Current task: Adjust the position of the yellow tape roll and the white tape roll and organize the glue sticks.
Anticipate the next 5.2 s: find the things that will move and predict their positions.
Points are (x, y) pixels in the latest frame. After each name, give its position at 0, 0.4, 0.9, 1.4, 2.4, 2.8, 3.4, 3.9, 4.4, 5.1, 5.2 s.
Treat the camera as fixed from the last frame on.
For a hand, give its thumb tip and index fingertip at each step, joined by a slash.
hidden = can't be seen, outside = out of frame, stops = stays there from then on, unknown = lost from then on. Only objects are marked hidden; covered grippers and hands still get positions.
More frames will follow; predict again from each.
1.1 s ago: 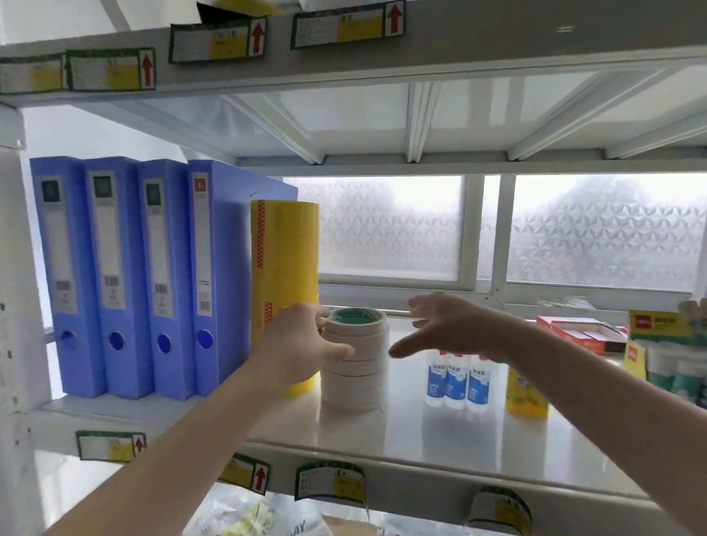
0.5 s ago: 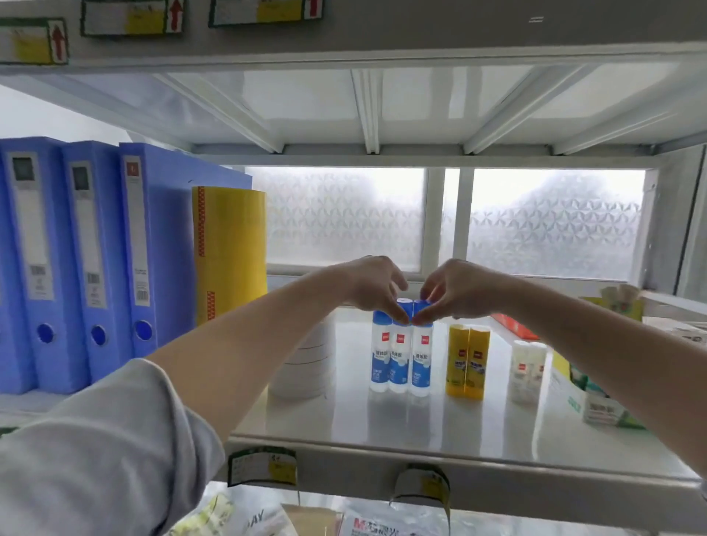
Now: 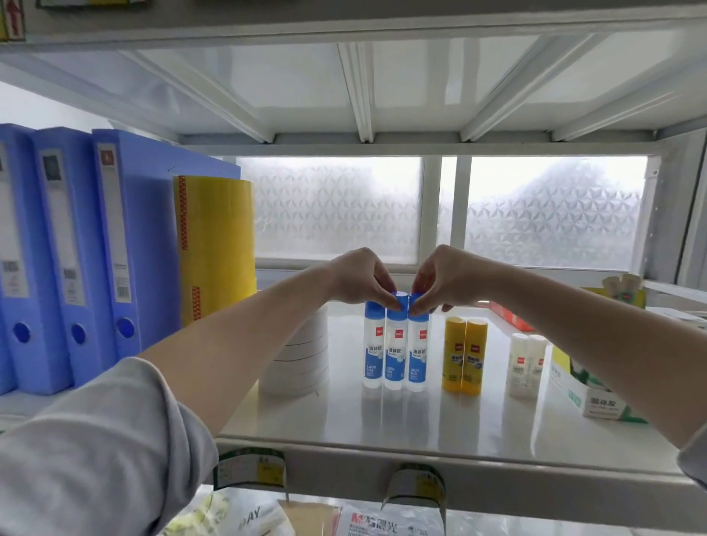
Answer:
green glue stick with white cap: hidden hidden hidden (603, 362) (603, 362) (603, 362) (603, 362) (603, 362) (603, 362) (612, 355) (612, 323)
left hand: (399, 305)/(395, 298) (387, 310)/(382, 288) (377, 309)/(381, 296) (428, 294)/(424, 263) (467, 333)/(459, 318) (520, 336)/(508, 306) (530, 350)/(522, 334) (531, 353)/(516, 331) (624, 333)/(620, 310) (632, 333)/(626, 303) (631, 309)/(618, 283)
right hand: (408, 311)/(413, 300) (393, 305)/(398, 286) (390, 309)/(390, 298) (445, 292)/(441, 269) (467, 341)/(463, 327) (530, 336)/(515, 310) (532, 352)/(516, 330) (530, 353)/(514, 329) (677, 329)/(660, 312) (623, 346)/(612, 329) (619, 341)/(611, 323)

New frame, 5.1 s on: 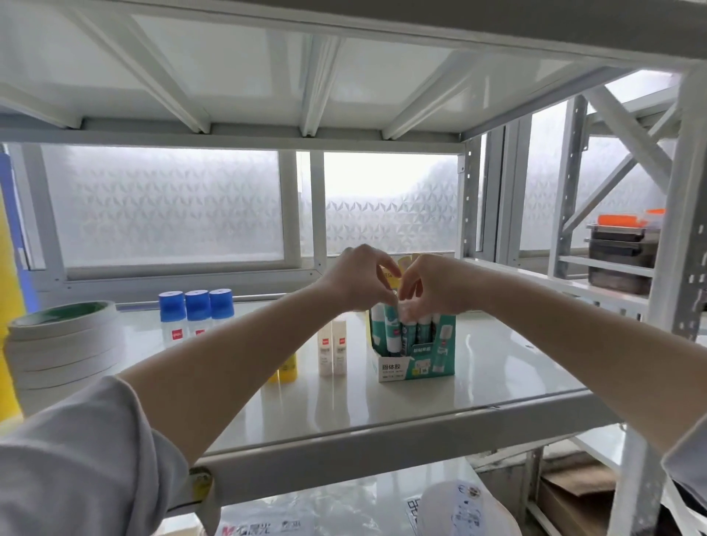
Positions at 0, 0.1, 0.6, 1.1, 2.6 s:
green glue stick with white cap: (392, 325) (390, 297) (404, 279) (392, 328) (387, 332)
left hand: (401, 304)/(402, 278) (398, 283)/(394, 262) (375, 301)/(370, 285) (371, 335)/(374, 319) (361, 353)/(364, 336)
right hand: (397, 316)/(396, 303) (393, 312)/(394, 297) (404, 267)/(407, 268) (383, 324)/(387, 309) (380, 320)/(381, 310)

